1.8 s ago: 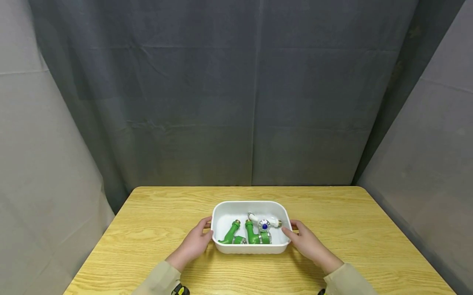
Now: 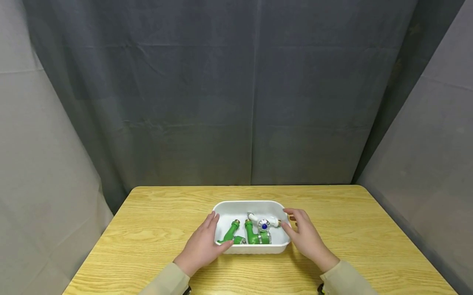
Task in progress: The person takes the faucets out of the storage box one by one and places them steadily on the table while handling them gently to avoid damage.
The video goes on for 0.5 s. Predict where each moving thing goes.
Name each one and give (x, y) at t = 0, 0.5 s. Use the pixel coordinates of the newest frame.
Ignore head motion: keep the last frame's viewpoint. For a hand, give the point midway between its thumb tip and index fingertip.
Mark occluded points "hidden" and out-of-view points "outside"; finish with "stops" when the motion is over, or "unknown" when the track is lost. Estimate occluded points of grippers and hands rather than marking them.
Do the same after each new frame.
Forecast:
right hand: (288, 214) (274, 217)

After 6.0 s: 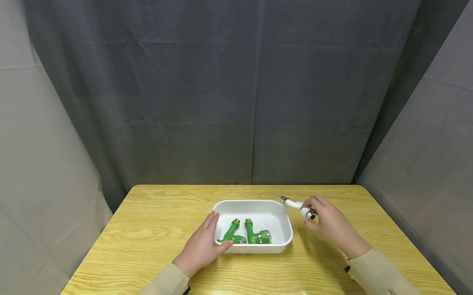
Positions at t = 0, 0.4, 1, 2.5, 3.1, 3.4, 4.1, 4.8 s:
white faucet with blue cap: hidden (312, 213) (310, 223) (305, 227) (304, 227) (305, 227) (304, 228) hidden

